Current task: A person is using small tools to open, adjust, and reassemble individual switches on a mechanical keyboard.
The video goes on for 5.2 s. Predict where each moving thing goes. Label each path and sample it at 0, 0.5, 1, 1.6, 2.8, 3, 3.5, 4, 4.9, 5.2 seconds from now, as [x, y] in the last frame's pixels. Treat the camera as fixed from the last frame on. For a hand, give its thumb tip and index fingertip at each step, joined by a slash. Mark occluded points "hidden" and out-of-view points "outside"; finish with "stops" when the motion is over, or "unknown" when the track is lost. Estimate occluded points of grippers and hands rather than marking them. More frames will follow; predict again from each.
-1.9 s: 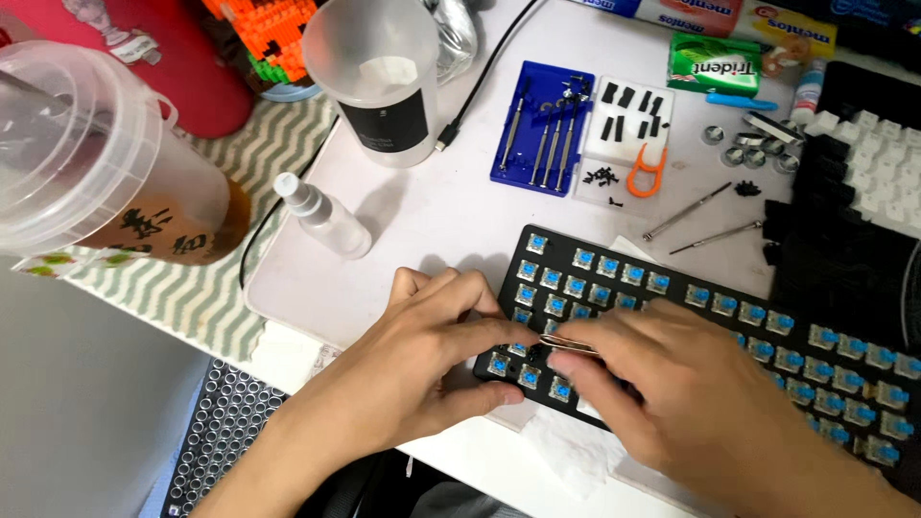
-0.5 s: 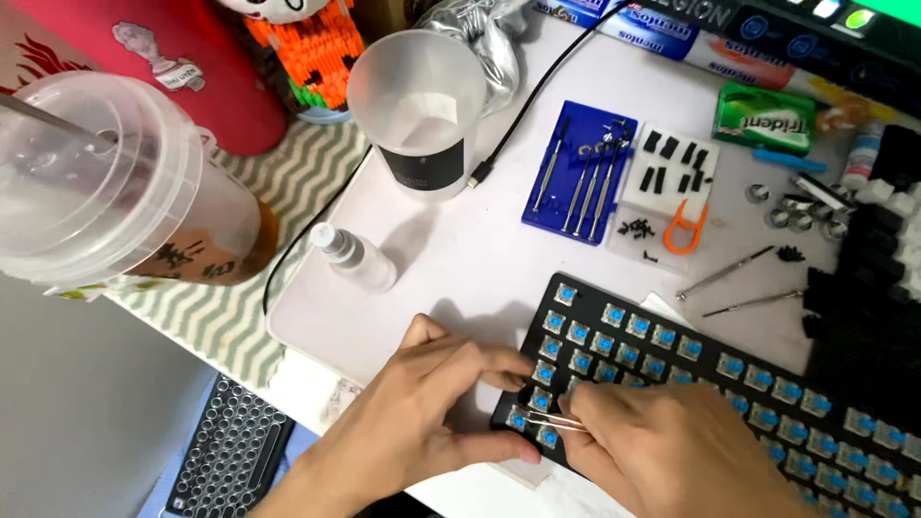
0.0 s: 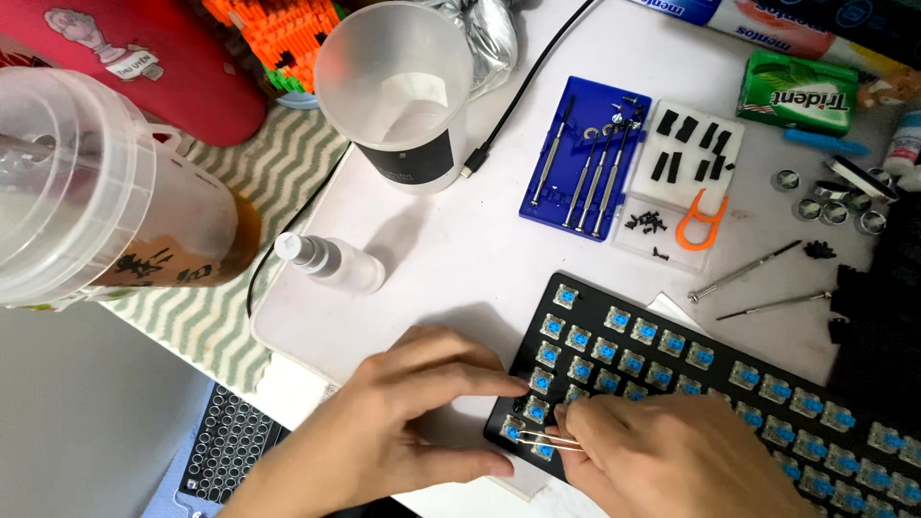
gold metal tweezers: [550, 440] [546, 449] [544, 442] [545, 433] [550, 423] [548, 425] [562, 417] [559, 430] [605, 421] [705, 378]
small black plastic stabilizer housing: [520, 407] hidden hidden hidden [511, 394] [509, 391] [510, 390] hidden hidden hidden
left hand: [507, 478]/[525, 393] [502, 414]/[527, 397] [512, 401]/[518, 403] [513, 402]/[504, 401] [510, 404]/[513, 402] [511, 400]/[511, 397] [490, 395]/[513, 400] [500, 432]/[536, 412] [518, 458]/[525, 417] [511, 430]/[533, 406]
right hand: [580, 442]/[587, 439] [569, 444]/[602, 456] [573, 442]/[589, 446] [570, 440]/[590, 443] [554, 434]/[593, 446] [553, 433]/[587, 444] [546, 438]/[565, 415] [578, 443]/[565, 427] [593, 438]/[631, 487] [742, 404]/[715, 396]

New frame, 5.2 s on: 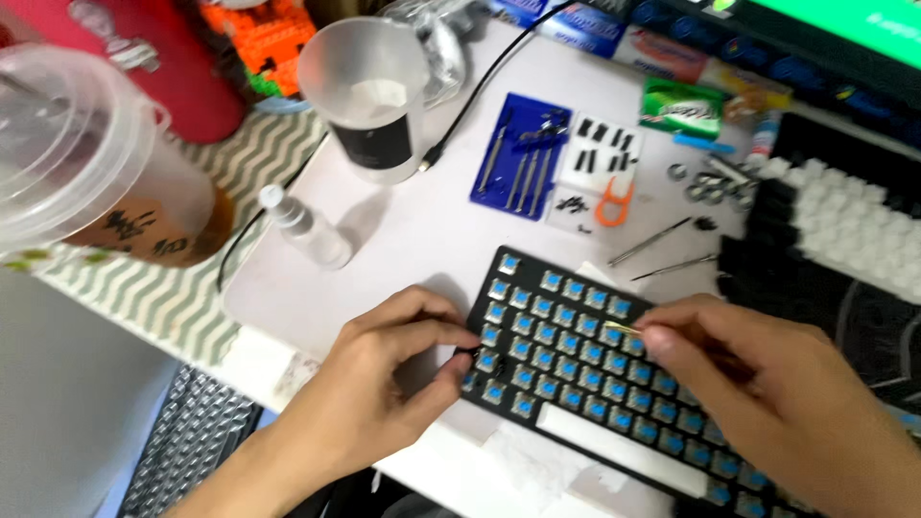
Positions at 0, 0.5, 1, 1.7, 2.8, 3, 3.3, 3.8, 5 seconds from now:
gold metal tweezers: [627, 329] [771, 331] [762, 312] [749, 285] stops
small silver screwdriver with black tip: [673, 268] [673, 268] [657, 270] [550, 329] [640, 396] [602, 377] [532, 379] [566, 342] [515, 367]
left hand: [467, 364]/[484, 345] [473, 359]/[469, 360] [473, 357]/[473, 345] [466, 363]/[473, 342] [455, 360]/[473, 343] [455, 357]/[472, 341] [452, 352]/[466, 343] [447, 353]/[464, 334] [452, 352]/[471, 342]
right hand: [654, 340]/[637, 343] [790, 343]/[764, 326] [678, 280]/[675, 289] [534, 342]/[517, 340] [595, 398]/[612, 404] [557, 386]/[567, 384] [497, 375]/[506, 382] [525, 353]/[535, 342] [525, 387]/[505, 366]

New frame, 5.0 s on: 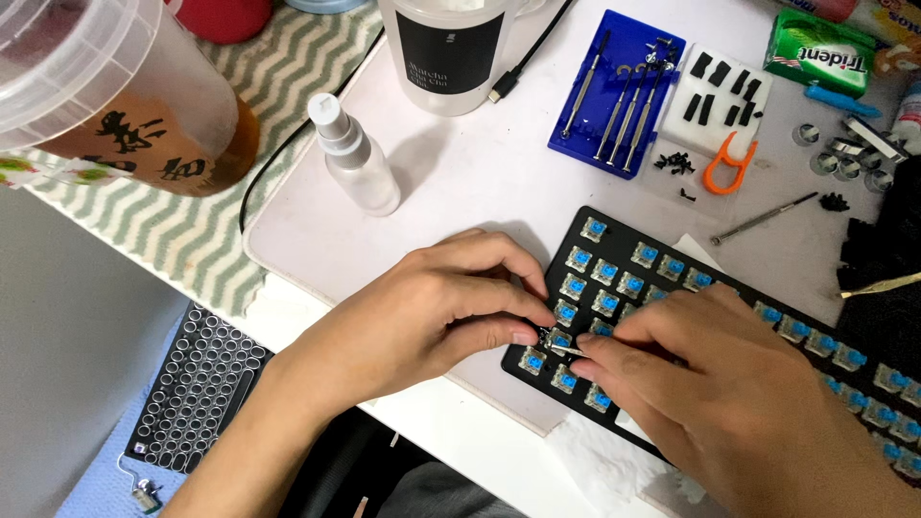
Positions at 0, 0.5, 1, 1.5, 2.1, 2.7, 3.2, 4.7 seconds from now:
gold metal tweezers: [882, 286] [882, 286] [882, 286] [877, 287] [870, 288] [711, 380] [552, 332] [591, 336]
small silver screwdriver with black tip: [587, 355] [586, 353] [591, 355] [774, 268] [797, 237] stops
right hand: [603, 382]/[583, 356] [588, 377]/[587, 340] [586, 375]/[592, 338] [784, 286]/[788, 260] [892, 307]/[877, 263] [752, 399]/[727, 360] [597, 362]/[576, 335] [651, 364]/[619, 331]

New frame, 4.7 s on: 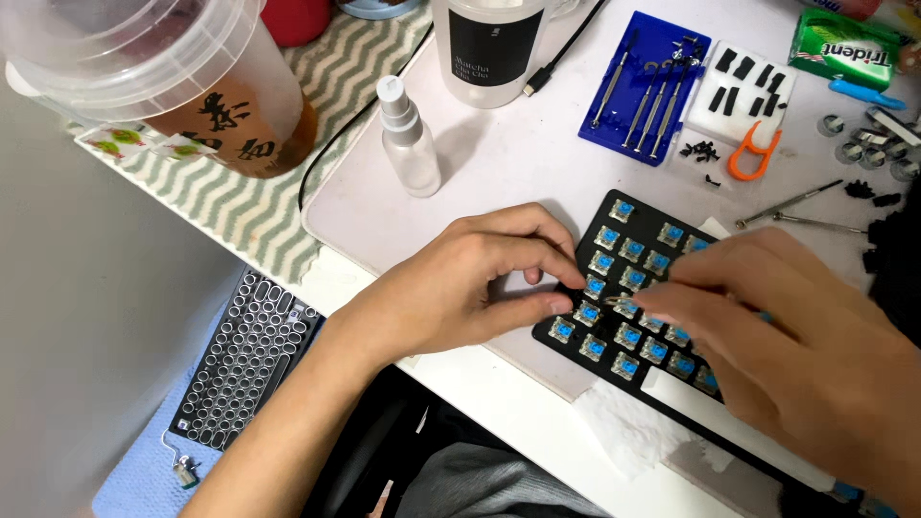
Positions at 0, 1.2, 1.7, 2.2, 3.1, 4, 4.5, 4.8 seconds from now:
gold metal tweezers: [622, 301] [670, 291] [650, 281] [629, 340] [744, 178] hidden hidden hidden
small black plastic stabilizer housing: hidden [580, 289] [585, 288] [572, 253] [563, 219] [551, 215] [566, 239] [578, 254]
left hand: [572, 312]/[588, 293] [582, 305]/[591, 285] [585, 305]/[596, 284] [566, 269]/[569, 250] [556, 234]/[574, 212] [551, 232]/[564, 206] [562, 256]/[576, 231] [572, 271]/[581, 252]
right hand: [679, 327]/[648, 296] [678, 315]/[666, 291] [686, 333]/[631, 267] [616, 355]/[601, 302] [710, 213]/[705, 192] [655, 281]/[609, 287] [616, 303]/[611, 293] [626, 333]/[601, 302]

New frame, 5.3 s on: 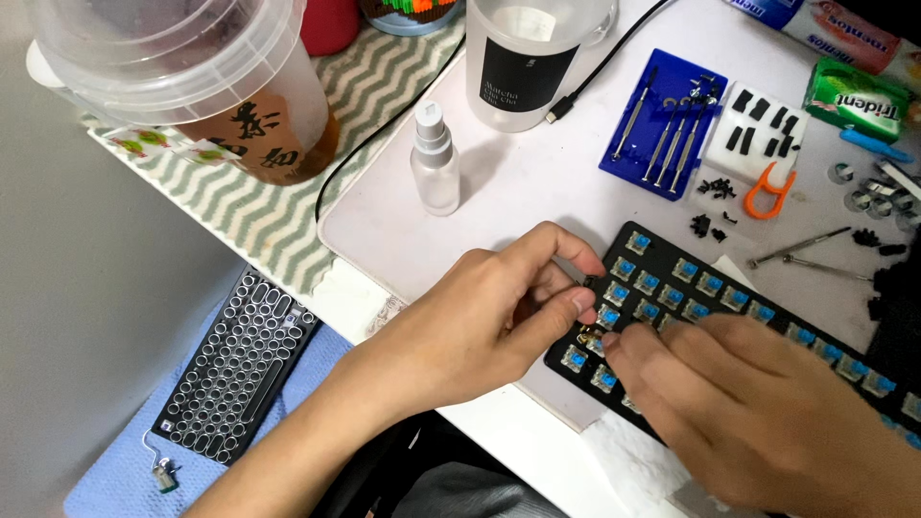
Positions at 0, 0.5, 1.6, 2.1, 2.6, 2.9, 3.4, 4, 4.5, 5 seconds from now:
gold metal tweezers: hidden hidden hidden hidden [646, 393] [625, 370] [611, 389] [612, 382] stops
small black plastic stabilizer housing: [593, 285] [593, 287] [589, 282] [591, 287] [593, 289] [595, 288] [584, 304] [595, 290] hidden hidden
left hand: [588, 299]/[597, 278] [591, 306]/[598, 288] [587, 299]/[595, 278] [590, 306]/[600, 288] [592, 304]/[599, 291] [593, 306]/[601, 290] [595, 322]/[604, 310] [595, 351]/[616, 336] [598, 351]/[606, 343] [611, 345]/[595, 355]
right hand: [641, 412]/[620, 361] [638, 403]/[618, 356] [637, 312]/[617, 313] [654, 354]/[624, 331] [643, 380]/[621, 361] [626, 376]/[610, 370] [628, 388]/[618, 371] [629, 382]/[622, 379] stops

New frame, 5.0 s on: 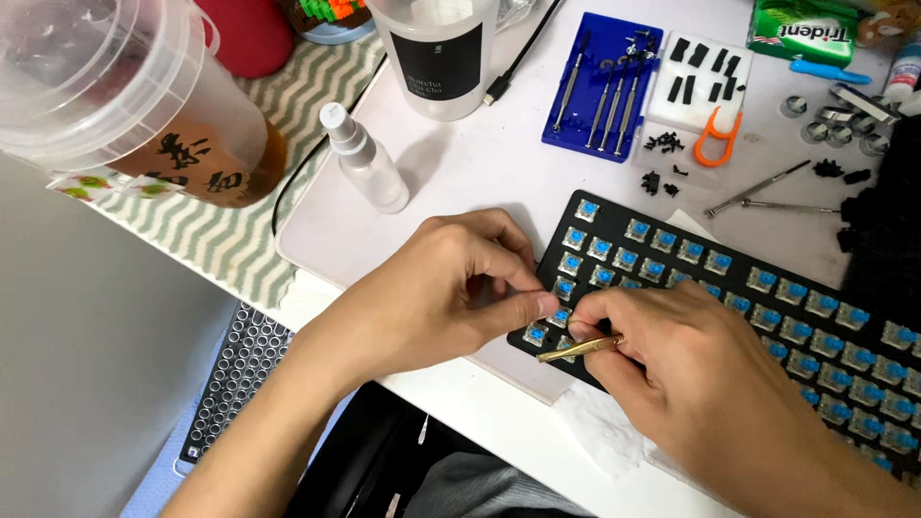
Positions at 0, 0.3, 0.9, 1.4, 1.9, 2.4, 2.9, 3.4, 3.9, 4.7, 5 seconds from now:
left hand: [556, 313]/[545, 325] [554, 312]/[553, 309] [549, 312]/[545, 314] [556, 301]/[538, 316] [546, 306]/[537, 307] [549, 314]/[544, 310] [543, 316]/[549, 312] [531, 320]/[553, 329] [544, 306]/[529, 321] [542, 307]/[549, 323] [539, 309]/[550, 318]

